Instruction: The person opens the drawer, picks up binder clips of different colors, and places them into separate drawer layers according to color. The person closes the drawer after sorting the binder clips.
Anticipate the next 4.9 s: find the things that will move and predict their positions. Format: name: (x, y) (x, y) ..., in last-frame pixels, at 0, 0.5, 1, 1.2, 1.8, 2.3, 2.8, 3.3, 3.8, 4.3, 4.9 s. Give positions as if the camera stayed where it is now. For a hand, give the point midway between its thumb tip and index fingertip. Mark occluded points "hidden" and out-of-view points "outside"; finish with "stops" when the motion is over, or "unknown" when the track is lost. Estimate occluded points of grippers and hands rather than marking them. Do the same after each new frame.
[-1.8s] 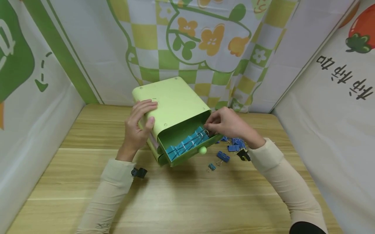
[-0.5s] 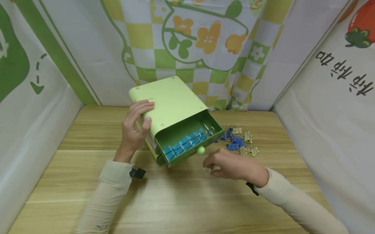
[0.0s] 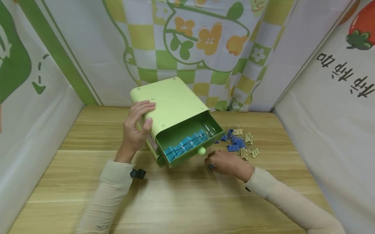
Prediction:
small teal binder clip: (211, 167) (210, 171) (220, 155) (225, 140) (227, 117) (213, 121) (206, 126) (203, 131) stops
right hand: (207, 167) (207, 168) (217, 150) (223, 138) (224, 116) (210, 119) (201, 124) (208, 119) (207, 143) (197, 161) (194, 151)

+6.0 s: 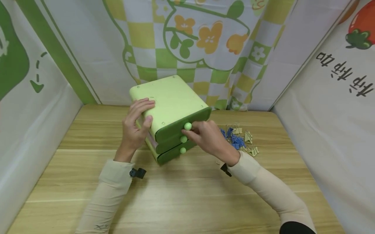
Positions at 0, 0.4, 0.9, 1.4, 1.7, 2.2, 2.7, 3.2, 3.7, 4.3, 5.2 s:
green middle drawer: (178, 139) (178, 139) (178, 139) (179, 138) (180, 138) (183, 143) (187, 149) stops
left hand: (148, 112) (150, 114) (155, 118) (154, 117) (154, 115) (153, 116) (154, 117) (148, 111) stops
right hand: (186, 135) (184, 134) (182, 136) (177, 141) (177, 143) (184, 154) (190, 164) (192, 167) (217, 154) (221, 157) (222, 152)

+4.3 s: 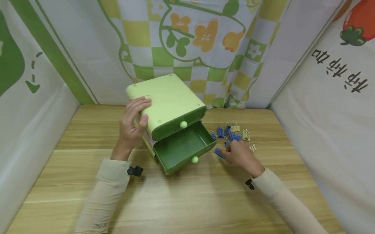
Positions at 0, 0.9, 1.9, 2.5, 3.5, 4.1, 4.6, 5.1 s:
blue binder clip: (220, 153) (220, 155) (216, 130) (192, 139) (168, 160) stops
right hand: (219, 155) (220, 150) (218, 127) (194, 135) (167, 154) (175, 146) (206, 125) (223, 133)

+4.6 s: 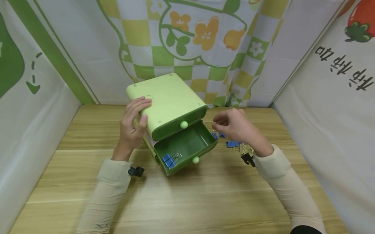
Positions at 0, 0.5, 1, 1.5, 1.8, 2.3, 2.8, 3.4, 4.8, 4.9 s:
blue binder clip: (233, 144) (233, 144) (232, 144) (224, 150) (221, 151) (222, 137) (221, 126) (207, 133) (175, 156) (175, 157)
right hand: (207, 125) (224, 133) (228, 136) (221, 144) (219, 144) (222, 133) (222, 122) (208, 127) (177, 149) (178, 148)

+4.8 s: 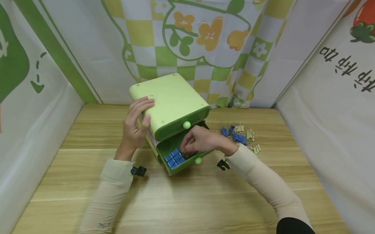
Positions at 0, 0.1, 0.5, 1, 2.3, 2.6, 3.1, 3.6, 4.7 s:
small blue binder clip: (217, 136) (217, 136) (217, 136) (217, 136) (220, 147) (221, 136) (219, 126) (202, 138) (188, 154)
right hand: (179, 149) (180, 148) (199, 130) (210, 129) (215, 141) (219, 131) (218, 122) (201, 134) (196, 133)

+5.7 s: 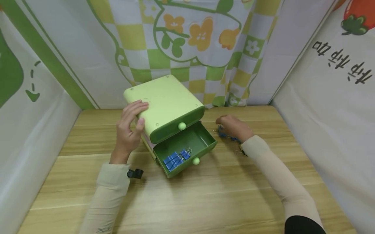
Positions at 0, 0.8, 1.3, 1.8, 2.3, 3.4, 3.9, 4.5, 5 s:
blue binder clip: (221, 132) (213, 131) (213, 124) (212, 126) (200, 137) (188, 152) stops
right hand: (212, 128) (209, 126) (212, 119) (211, 120) (198, 131) (187, 142) (207, 123) (228, 129) (230, 135)

